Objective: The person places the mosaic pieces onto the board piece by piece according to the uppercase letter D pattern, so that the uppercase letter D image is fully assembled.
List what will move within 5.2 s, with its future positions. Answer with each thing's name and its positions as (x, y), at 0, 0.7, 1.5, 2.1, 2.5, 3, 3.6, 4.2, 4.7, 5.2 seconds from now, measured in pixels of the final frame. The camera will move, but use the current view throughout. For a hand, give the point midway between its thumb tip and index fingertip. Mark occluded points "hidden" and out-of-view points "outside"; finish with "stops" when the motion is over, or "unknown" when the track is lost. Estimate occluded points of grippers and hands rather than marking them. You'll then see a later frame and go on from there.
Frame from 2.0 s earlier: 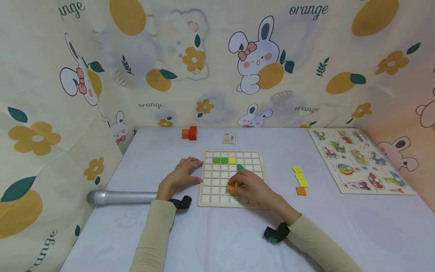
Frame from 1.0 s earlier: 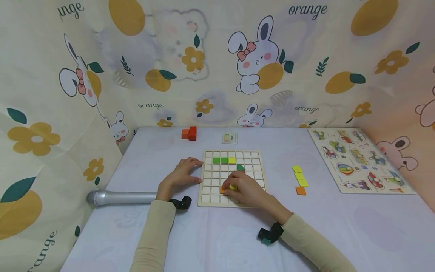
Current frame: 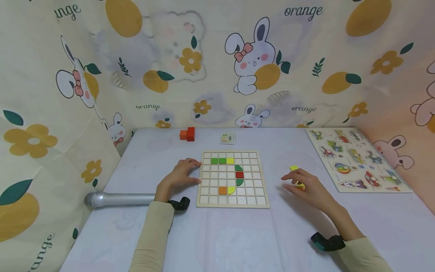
orange square tile: (299, 190) (298, 189) (280, 184) (239, 181) (216, 187) (213, 190) stops
right hand: (288, 184) (298, 191) (282, 185) (240, 181) (218, 190) (216, 194) (223, 182) (272, 163) (290, 165) (296, 168)

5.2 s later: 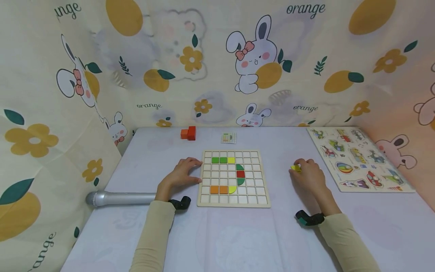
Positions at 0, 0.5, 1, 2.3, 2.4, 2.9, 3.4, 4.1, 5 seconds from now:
yellow square tile: (296, 168) (278, 163) (239, 168) (214, 182) stops
yellow square tile: (299, 175) (299, 175) (299, 175) (299, 175) (299, 175) (299, 175) (299, 175) (299, 174) (278, 170)
right hand: (297, 168) (282, 163) (241, 168) (219, 181) (219, 177) (246, 167) (283, 163) (299, 173) (281, 170)

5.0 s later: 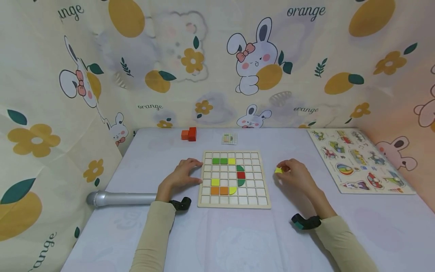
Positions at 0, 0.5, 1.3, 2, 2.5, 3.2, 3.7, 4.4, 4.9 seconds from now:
yellow square tile: (279, 171) (232, 172) (216, 175) stops
yellow square tile: (304, 183) (304, 183) (304, 183) (304, 183) (304, 183) (304, 183) (303, 182) (271, 174) (225, 168)
right hand: (281, 171) (234, 173) (218, 175) (225, 172) (258, 170) (299, 177) (305, 184) (274, 175) (229, 168)

